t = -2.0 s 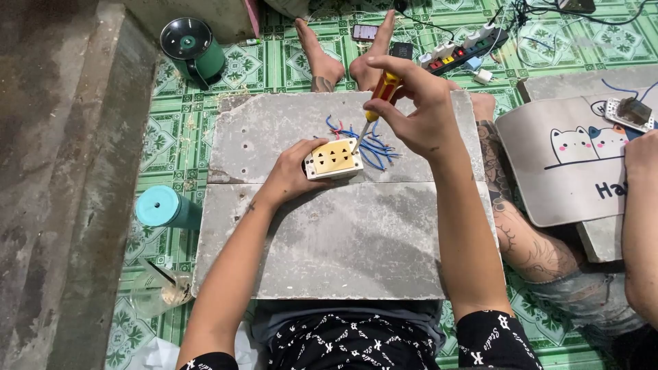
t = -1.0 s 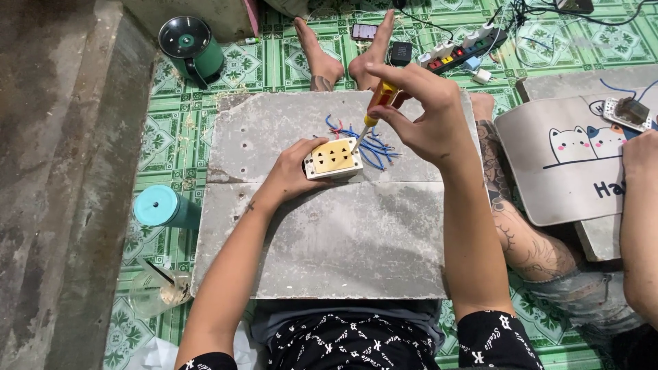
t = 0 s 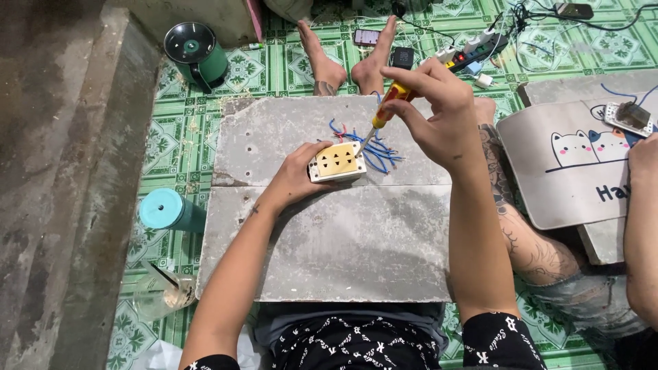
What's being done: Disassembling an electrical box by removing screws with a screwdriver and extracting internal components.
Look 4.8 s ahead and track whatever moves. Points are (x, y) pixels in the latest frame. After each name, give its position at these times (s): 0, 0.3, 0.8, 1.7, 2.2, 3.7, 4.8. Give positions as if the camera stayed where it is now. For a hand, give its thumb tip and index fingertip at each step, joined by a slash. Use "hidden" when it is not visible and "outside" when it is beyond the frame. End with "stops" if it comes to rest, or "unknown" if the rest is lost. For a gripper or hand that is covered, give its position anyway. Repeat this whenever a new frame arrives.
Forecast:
right hand: (387, 99)/(384, 71) (402, 98)/(392, 58) (401, 96)/(388, 61) (390, 92)/(391, 61) (395, 91)/(393, 52) (378, 90)/(381, 54) (393, 85)/(378, 59)

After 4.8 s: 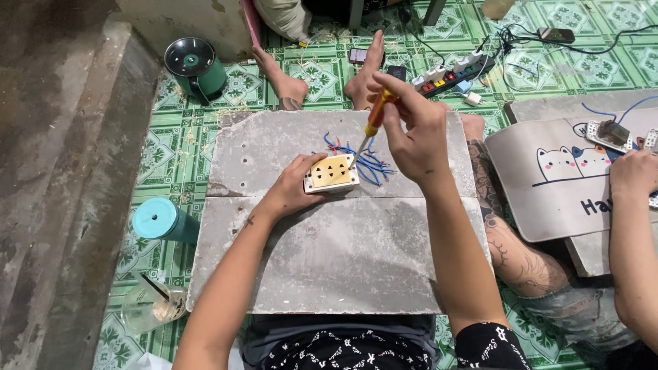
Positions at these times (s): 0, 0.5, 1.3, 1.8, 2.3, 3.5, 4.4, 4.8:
red and yellow screwdriver: (372, 126) (372, 129) (368, 130) (369, 131) (371, 129) (335, 149) (321, 148) (318, 141)
left hand: (329, 201)/(327, 155) (329, 200)/(327, 154) (329, 199)/(326, 155) (332, 197)/(327, 154) (333, 195)/(326, 154) (332, 189)/(331, 166) (319, 174)/(324, 173) (324, 185)/(328, 167)
right hand: (386, 101)/(372, 77) (378, 113)/(372, 82) (363, 121)/(364, 81) (366, 116)/(365, 80) (374, 111)/(368, 75) (341, 152)/(318, 139) (305, 144)/(303, 115) (293, 129)/(301, 104)

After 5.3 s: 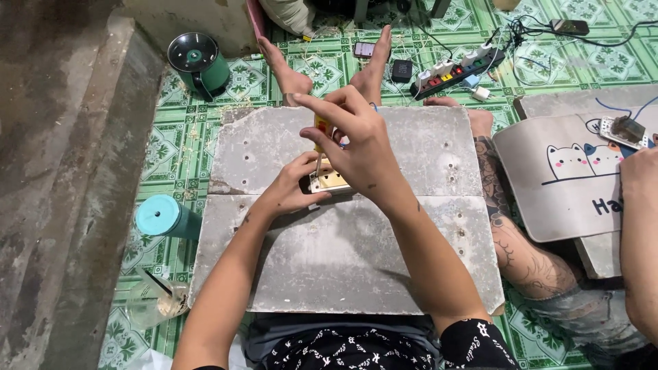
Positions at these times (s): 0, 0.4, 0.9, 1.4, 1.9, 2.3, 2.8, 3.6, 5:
left hand: (330, 195)/(334, 167) (329, 193)/(334, 162) (323, 173)/(333, 170) (324, 176)/(327, 176) (335, 193)/(331, 167) (335, 192)/(331, 170) (332, 190)/(331, 170) (331, 186)/(330, 167) (315, 162)/(323, 155)
right hand: (302, 126)/(297, 96) (299, 124)/(301, 94) (296, 121)/(297, 91) (290, 129)/(290, 98) (288, 126)/(285, 95) (283, 138)/(279, 108) (301, 134)/(284, 101) (314, 123)/(294, 92) (300, 118)/(290, 89)

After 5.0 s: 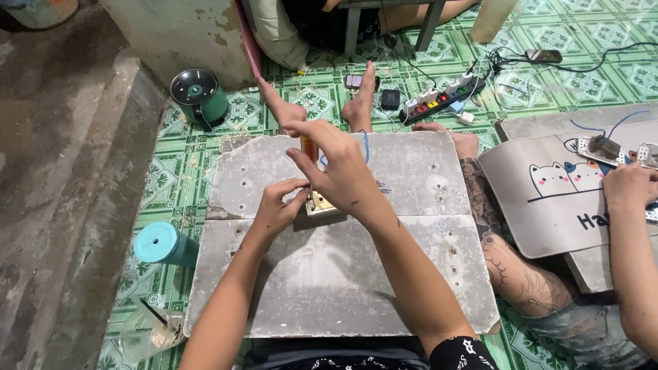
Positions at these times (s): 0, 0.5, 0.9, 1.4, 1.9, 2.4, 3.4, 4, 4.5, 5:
red and yellow screwdriver: (309, 160) (307, 158) (310, 154) (303, 159) (306, 163) (303, 161) (302, 159) (297, 156) (305, 156) (308, 154)
left hand: (308, 189)/(315, 182) (314, 192)/(315, 183) (310, 193)/(319, 180) (314, 193)/(304, 191) (317, 196)/(306, 195) (317, 197)/(313, 193) (316, 195)/(309, 193) (313, 190)/(304, 188) (316, 192)/(313, 189) (314, 193)/(318, 191)
right hand: (290, 149)/(281, 124) (291, 151)/(288, 121) (310, 138)/(298, 109) (289, 158)/(285, 115) (290, 159)/(285, 113) (287, 159)/(285, 111) (289, 157)/(285, 113) (287, 159)/(285, 112) (290, 153)/(288, 111) (295, 149)/(291, 108)

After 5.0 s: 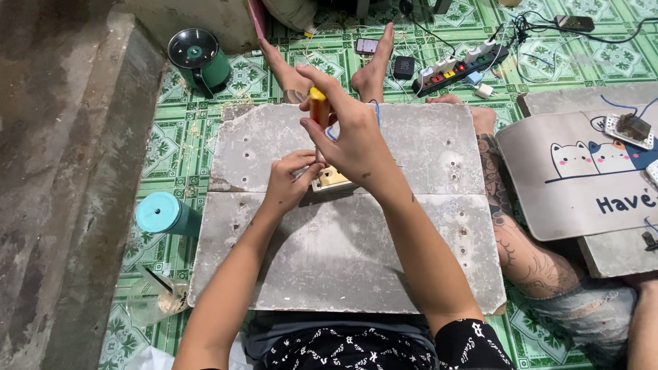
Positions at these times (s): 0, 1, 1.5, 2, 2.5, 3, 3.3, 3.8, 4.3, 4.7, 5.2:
left hand: (322, 165)/(326, 163) (324, 166)/(324, 161) (323, 165)/(320, 164) (323, 166)/(323, 162) (323, 164)/(316, 164) (321, 165)/(321, 164) (319, 164)/(328, 162) (322, 163)/(325, 160) (317, 161)/(324, 160) (320, 165)/(309, 167) (323, 166)/(325, 163)
right hand: (303, 116)/(300, 69) (305, 115)/(305, 70) (305, 115)/(306, 67) (303, 115)/(308, 63) (297, 117)/(298, 68) (295, 121)/(299, 73) (300, 120)/(303, 67) (305, 119)/(305, 68) (303, 113)/(295, 60) (293, 125)/(284, 72) (301, 111)/(292, 64)

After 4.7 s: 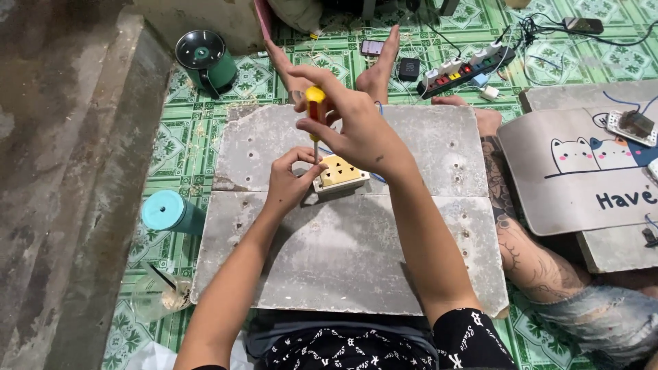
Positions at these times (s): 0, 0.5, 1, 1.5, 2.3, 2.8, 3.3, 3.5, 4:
red and yellow screwdriver: (316, 123) (317, 119) (345, 116) (373, 119) (389, 116) (391, 116) (371, 121) stops
left hand: (324, 165)/(313, 167) (327, 166)/(329, 162) (320, 179)/(325, 168) (320, 172)/(318, 174) (330, 178)/(319, 180) (328, 180)/(326, 176) (331, 180)/(320, 178) (327, 180)/(330, 173) (331, 180)/(320, 179)
right hand: (298, 124)/(289, 72) (306, 111)/(297, 64) (339, 105)/(342, 48) (367, 104)/(381, 45) (384, 105)/(400, 45) (383, 99)/(393, 46) (358, 111)/(353, 67) stops

